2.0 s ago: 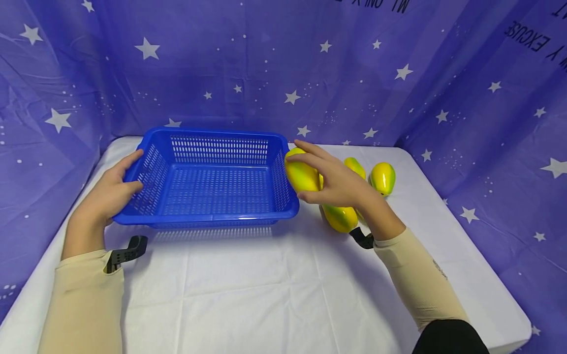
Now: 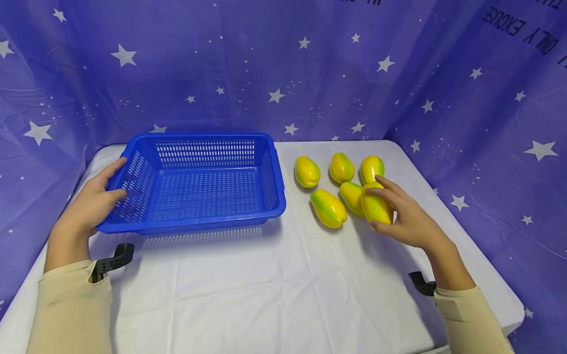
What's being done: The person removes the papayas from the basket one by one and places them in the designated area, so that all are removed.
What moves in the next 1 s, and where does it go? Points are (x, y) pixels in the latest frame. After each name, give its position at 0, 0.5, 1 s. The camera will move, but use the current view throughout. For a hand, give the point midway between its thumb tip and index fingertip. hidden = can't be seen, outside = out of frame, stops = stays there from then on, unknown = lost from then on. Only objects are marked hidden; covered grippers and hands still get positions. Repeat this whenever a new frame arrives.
yellow-green papaya: (377, 206) (389, 209) (396, 214)
right hand: (369, 209) (380, 212) (387, 216)

